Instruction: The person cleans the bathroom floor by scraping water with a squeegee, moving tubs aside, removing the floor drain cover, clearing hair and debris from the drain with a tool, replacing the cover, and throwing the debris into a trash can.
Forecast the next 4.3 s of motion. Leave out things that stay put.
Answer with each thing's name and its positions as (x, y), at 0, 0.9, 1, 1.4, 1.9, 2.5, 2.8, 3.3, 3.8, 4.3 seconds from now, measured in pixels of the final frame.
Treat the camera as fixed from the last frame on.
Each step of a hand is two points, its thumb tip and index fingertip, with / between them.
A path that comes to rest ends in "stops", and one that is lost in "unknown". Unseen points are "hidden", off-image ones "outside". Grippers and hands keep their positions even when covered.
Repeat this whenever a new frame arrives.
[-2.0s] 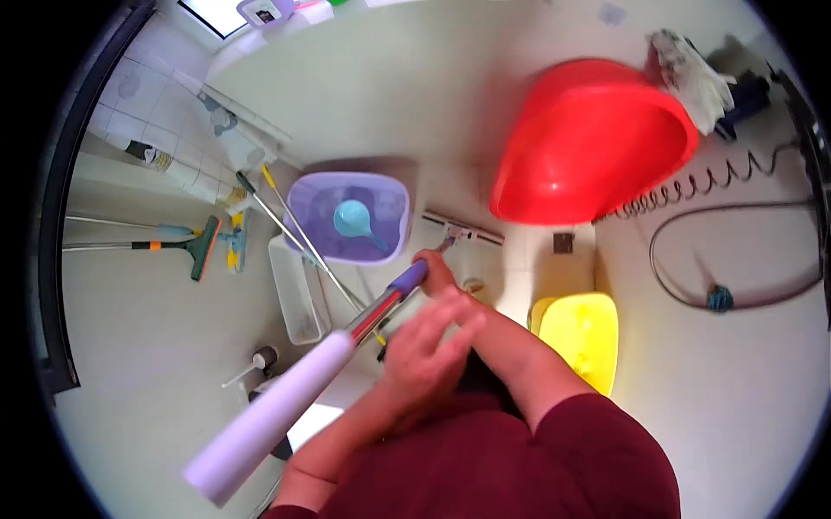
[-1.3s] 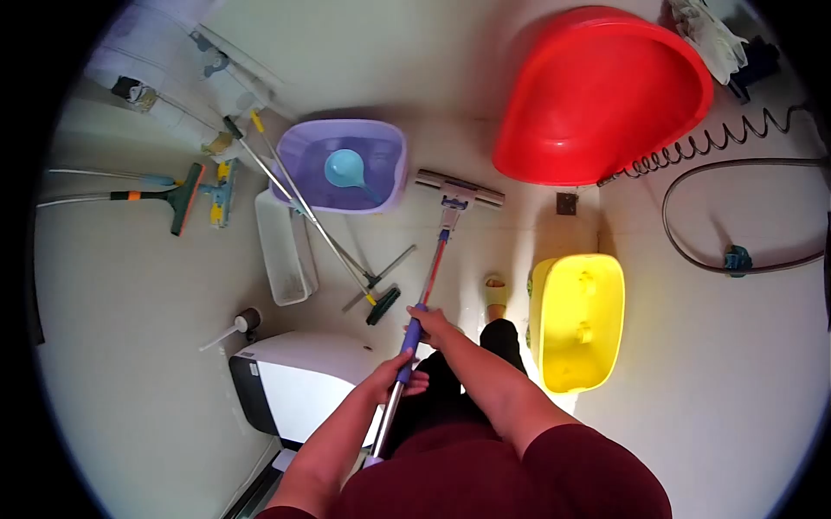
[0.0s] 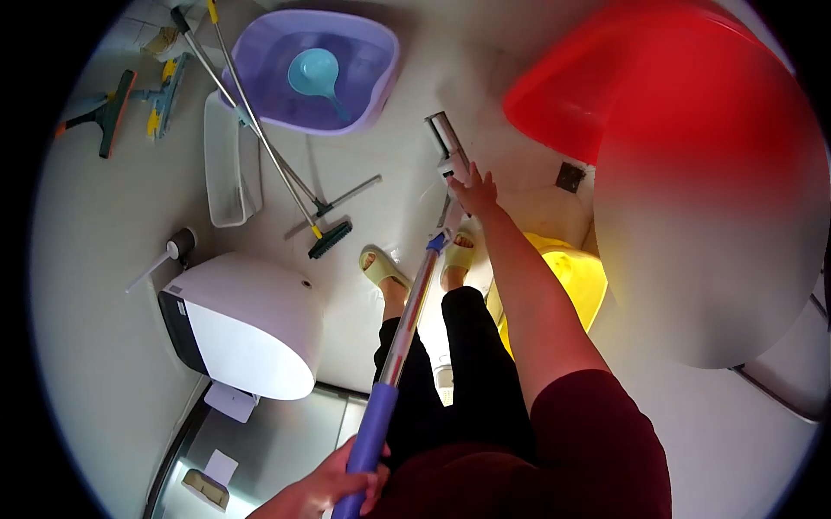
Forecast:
sponge mop with purple grip: (406, 327) (430, 322) (431, 320) (437, 327) (424, 346) (375, 429) (394, 437) (360, 473) outside (79, 419)
left hand: (380, 483)/(387, 456) (408, 433)/(415, 417) (409, 428)/(417, 413) (408, 427)/(416, 417) (405, 442)/(406, 430) outside outside outside unknown
right hand: (449, 181)/(473, 167) (511, 209)/(515, 219) (509, 217)/(509, 228) (515, 228)/(511, 238) (503, 235)/(503, 245) (453, 211)/(467, 224) (455, 220)/(475, 212) (409, 291)/(398, 316) (203, 393)/(214, 411) (405, 263)/(413, 254)

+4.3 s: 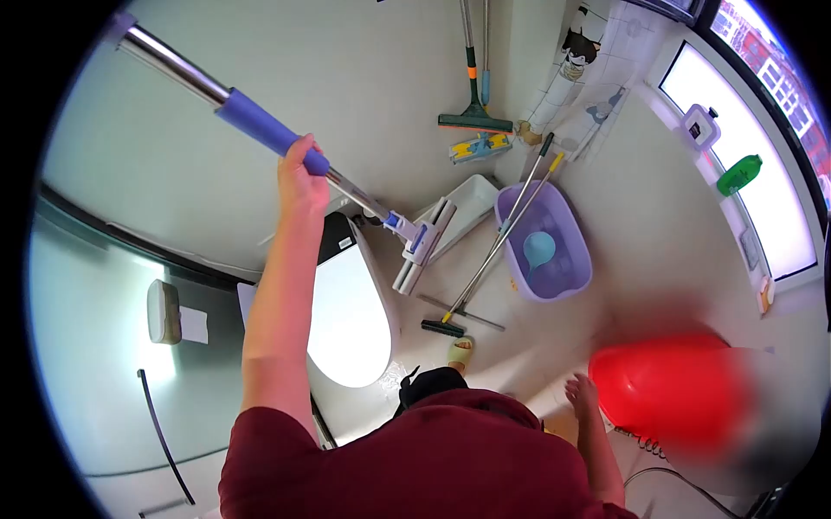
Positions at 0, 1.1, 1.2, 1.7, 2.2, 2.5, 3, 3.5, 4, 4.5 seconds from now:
sponge mop with purple grip: (335, 178) (422, 124) (418, 143) (409, 143) stops
floor squeegee with dark green grip: (503, 230) (503, 230) (503, 230) (503, 230) (503, 230) (503, 230) (503, 233) (502, 231) (499, 261) (468, 294)
floor brush with yellow grip: (495, 250) (495, 250) (495, 250) (495, 250) (495, 250) (495, 250) (505, 244) (502, 237) (497, 263) (455, 299)
purple plastic tub: (543, 240) (543, 240) (543, 240) (543, 240) (543, 240) (543, 240) (539, 254) (541, 257) (545, 246) (545, 246)
left hand: (308, 138)/(304, 141) (419, 82)/(410, 80) (419, 94)/(409, 91) (388, 163)/(389, 159) (476, 258)/(479, 250) (484, 272)/(487, 261) (526, 221)/(509, 197) (513, 208)/(511, 209) (499, 246)/(495, 248) (467, 287)/(459, 285)
right hand: (578, 374)/(575, 375) (534, 415)/(533, 415) (536, 411)/(531, 417) (527, 431)/(531, 434) (514, 445)/(517, 445) (536, 368)/(534, 368) (540, 295)/(541, 299) (554, 296)/(555, 298) (554, 313)/(554, 316) (548, 404)/(545, 406)

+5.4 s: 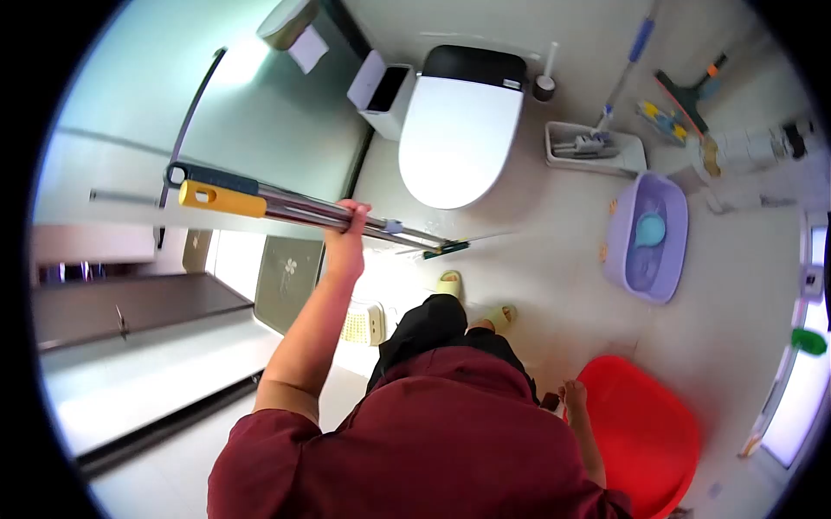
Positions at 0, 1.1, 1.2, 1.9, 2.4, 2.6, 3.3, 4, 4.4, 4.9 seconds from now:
floor squeegee with dark green grip: (377, 224) (266, 220) (274, 221) (359, 255) stops
floor brush with yellow grip: (364, 231) (289, 234) (293, 236) (382, 249) stops
light blue water ladle: (651, 230) (651, 230) (651, 230) (651, 230) (651, 230) (651, 230) (651, 230) (655, 250) (668, 279) (607, 407)
left hand: (364, 209)/(357, 208) (262, 205)/(265, 214) (263, 204)/(258, 223) (363, 232)/(364, 230) (538, 264)/(546, 257) (580, 260)/(588, 257) (645, 255)/(640, 251) (638, 238)/(636, 235) (648, 260)/(643, 260) (592, 369)/(603, 369)
right hand: (566, 379)/(563, 384) (481, 326)/(487, 326) (482, 330)/(489, 331) (506, 398)/(512, 396) (529, 418)/(524, 418) (522, 421)/(514, 422) (586, 303)/(583, 302) (585, 297)/(583, 294) (606, 300)/(605, 298) (593, 371)/(591, 364)

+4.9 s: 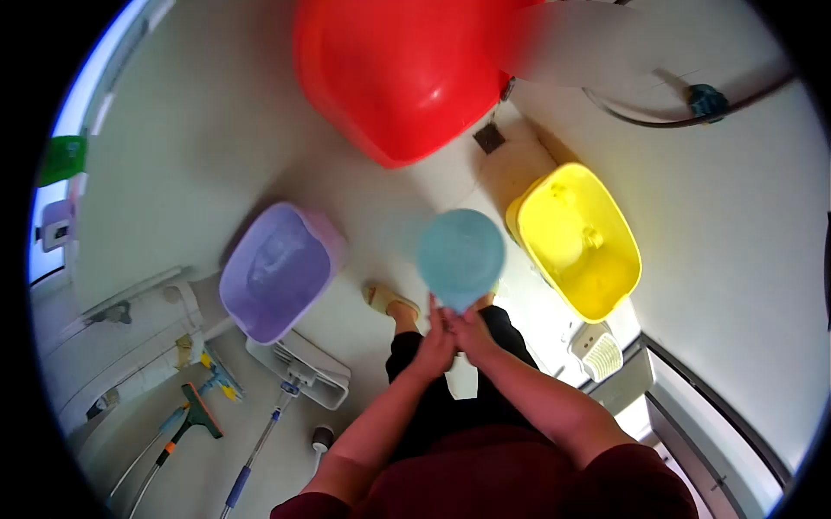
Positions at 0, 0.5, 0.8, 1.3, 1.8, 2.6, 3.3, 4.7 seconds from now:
light blue water ladle: (461, 257) (605, 246) (556, 126) (550, 55) (561, 269) (585, 231) (593, 297) (630, 333)
large red plastic tub: (403, 71) (403, 71) (403, 71) (403, 71) (416, 25) (430, 32) (437, 55) (432, 460)
left hand: (450, 329)/(431, 297) (372, 395)/(361, 378) (355, 394)/(347, 376) (314, 324)/(313, 307) outside outside (466, 131)/(441, 132) outside
right hand: (447, 309)/(442, 302) (581, 269)/(576, 274) (539, 150)/(534, 157) (550, 116)/(537, 113) (537, 289)/(535, 290) (543, 283)/(569, 268) (545, 334)/(555, 328) (612, 349)/(615, 348)

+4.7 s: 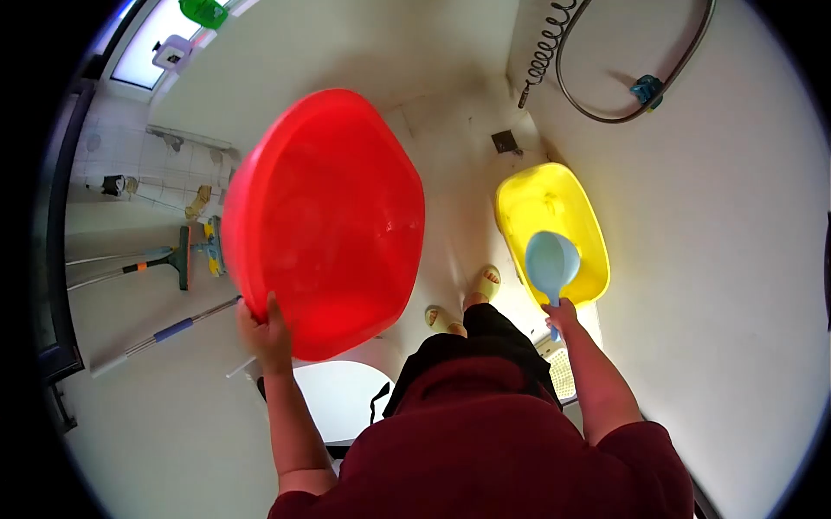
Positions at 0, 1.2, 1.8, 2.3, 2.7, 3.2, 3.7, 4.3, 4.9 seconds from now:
light blue water ladle: (552, 263) (344, 254) stops
large red plastic tub: (327, 224) (355, 297) (350, 306) (311, 331) (318, 348) (350, 346) (363, 354) (390, 329) (382, 411)
yellow plastic tub: (552, 236) (546, 232) (522, 227) (476, 229) (428, 223) (421, 224) (412, 230) (371, 237) (362, 239)
left hand: (272, 292)/(262, 295) (240, 361)/(236, 357) (232, 400)/(235, 389) (221, 459)/(221, 449) (231, 476)/(220, 468) (249, 454)/(249, 442) (270, 453)/(267, 446) (326, 445)/(299, 432) outside/(274, 518)
right hand: (544, 306)/(549, 308) (511, 253)/(523, 236) (483, 242)/(482, 234) (437, 265)/(437, 264) (501, 261)/(527, 249) (483, 249)/(496, 231) (476, 236)/(482, 214) (420, 259)/(420, 242) (525, 316)/(528, 318)

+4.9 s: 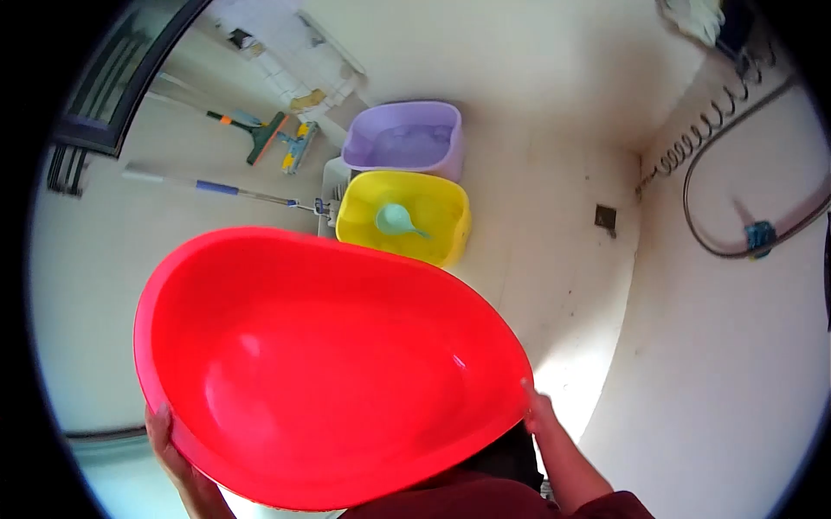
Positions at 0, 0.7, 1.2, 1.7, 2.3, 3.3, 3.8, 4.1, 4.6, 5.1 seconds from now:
floor squeegee with dark green grip: hidden hidden hidden hidden hidden (386, 507) (386, 507) (386, 507) outside outside
large red plastic tub: (327, 368) (264, 307) (310, 186) (344, 162) (356, 155) (356, 155) (356, 155) hidden hidden hidden
left hand: (159, 406)/(164, 380) (168, 413)/(163, 393) (280, 311)/(284, 306) (326, 273)/(331, 271) (368, 263)/(371, 266) (406, 234)/(412, 234) (440, 212)/(446, 212) (478, 209)/(487, 208) (471, 336)/(481, 334) (436, 324)/(446, 321)
right hand: (521, 379)/(523, 382) (435, 316)/(432, 316) (370, 152)/(377, 150) (358, 193)/(374, 190) (515, 374)/(521, 375) (525, 453)/(522, 459) (434, 495)/(431, 495) (334, 439)/(336, 441) outside outside

